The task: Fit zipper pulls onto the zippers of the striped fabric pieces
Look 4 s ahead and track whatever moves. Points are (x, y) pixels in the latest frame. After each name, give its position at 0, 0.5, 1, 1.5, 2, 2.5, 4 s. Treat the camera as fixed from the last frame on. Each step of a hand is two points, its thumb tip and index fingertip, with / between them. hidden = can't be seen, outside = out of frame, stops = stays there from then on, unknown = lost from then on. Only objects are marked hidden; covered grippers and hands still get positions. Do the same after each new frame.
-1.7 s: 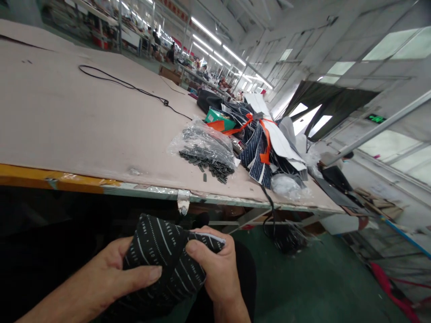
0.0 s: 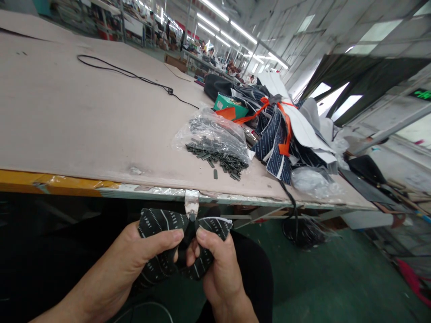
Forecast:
left hand: (187, 229)/(177, 253) (192, 227)/(187, 244) (191, 229)/(186, 246) (193, 230)/(188, 244) (193, 229)/(187, 247) (191, 226)/(184, 241) (194, 228)/(191, 227)
right hand: (199, 231)/(197, 256) (199, 228)/(196, 250) (198, 227)/(196, 249) (199, 228)/(197, 250) (199, 228)/(199, 250) (200, 227)/(203, 245) (196, 229)/(194, 230)

